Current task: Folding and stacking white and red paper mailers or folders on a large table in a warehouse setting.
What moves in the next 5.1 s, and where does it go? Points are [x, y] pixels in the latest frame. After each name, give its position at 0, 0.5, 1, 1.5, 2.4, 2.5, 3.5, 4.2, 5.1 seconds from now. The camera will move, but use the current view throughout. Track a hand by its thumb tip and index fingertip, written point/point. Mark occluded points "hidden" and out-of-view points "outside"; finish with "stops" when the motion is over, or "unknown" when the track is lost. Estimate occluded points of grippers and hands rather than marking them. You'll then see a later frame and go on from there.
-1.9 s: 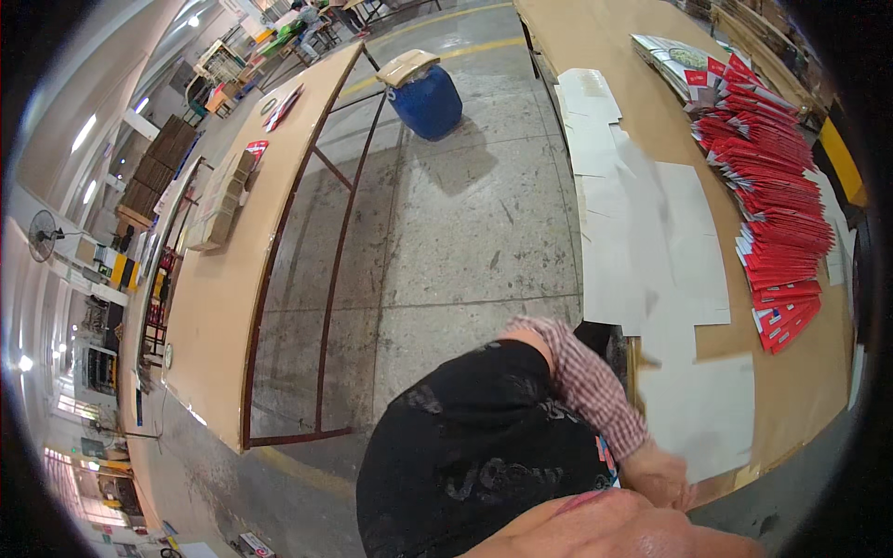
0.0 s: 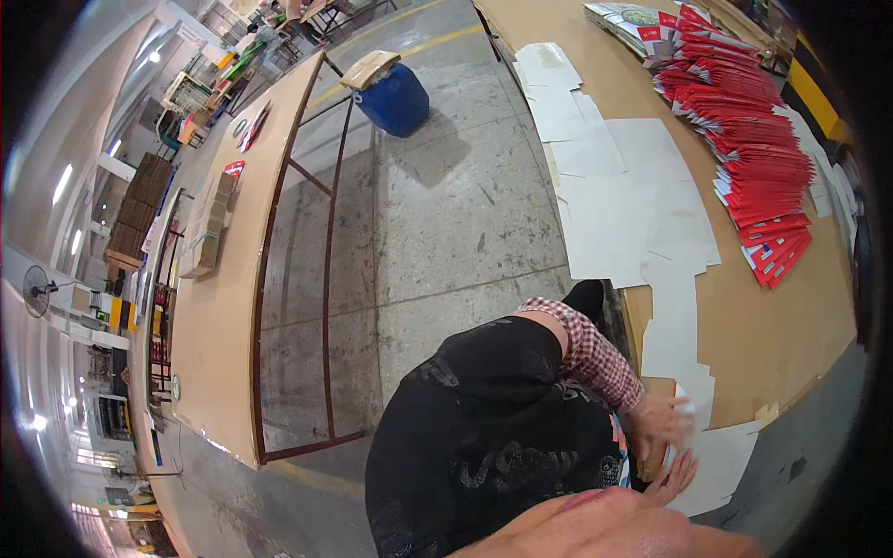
red and white printed cardboard mailer: [694, 425] [680, 459] [682, 434] [701, 410] [690, 428] [689, 431] [690, 441] [700, 443] [779, 274]
left hand: [639, 460]/[681, 445] [623, 496]/[651, 498] [674, 405]/[679, 389] [660, 362]/[662, 353] [640, 340]/[632, 329] [639, 342]/[632, 331] [630, 415]/[681, 387] [666, 402]/[693, 394] [582, 290]/[597, 259]
right hand: [667, 466]/[681, 451] [657, 499]/[681, 496] [697, 476]/[720, 473] [675, 406]/[697, 390] [641, 422]/[655, 404] [641, 423]/[655, 405] [628, 433]/[669, 421] [651, 476]/[670, 474] [780, 301]/[790, 295]

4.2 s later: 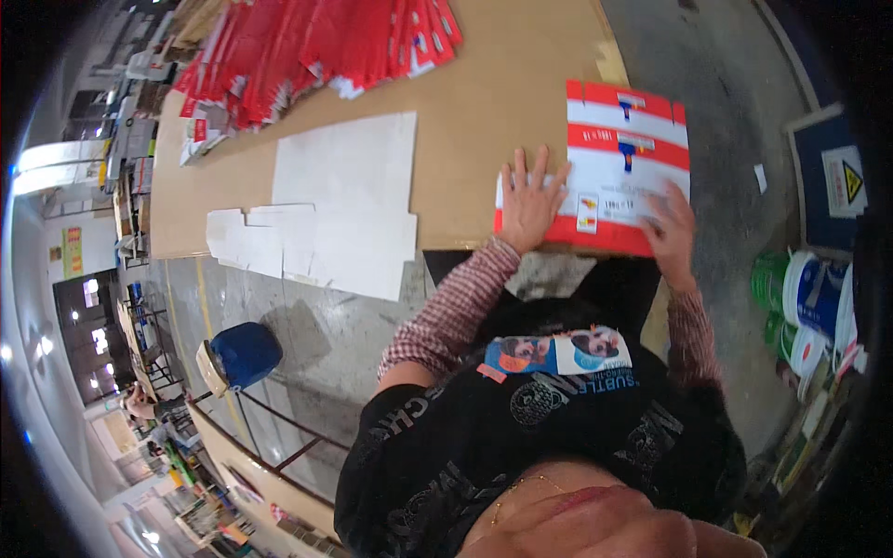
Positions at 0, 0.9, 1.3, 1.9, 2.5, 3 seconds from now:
red and white printed cardboard mailer: [619, 173] [464, 12] [425, 24] stops
red and white printed cardboard mailer: [343, 202] [347, 211] [364, 197] [596, 160] [597, 166] [588, 155]
left hand: [566, 197]/[565, 161] [424, 274]/[395, 255] [413, 254]/[412, 236] [569, 229]/[573, 204] [575, 239]/[579, 204] [594, 224]/[582, 180]
right hand: [648, 225]/[652, 200] [495, 13]/outside [525, 80]/[501, 45] [679, 224]/[675, 204] [617, 224]/[611, 192] [622, 208]/[617, 181]

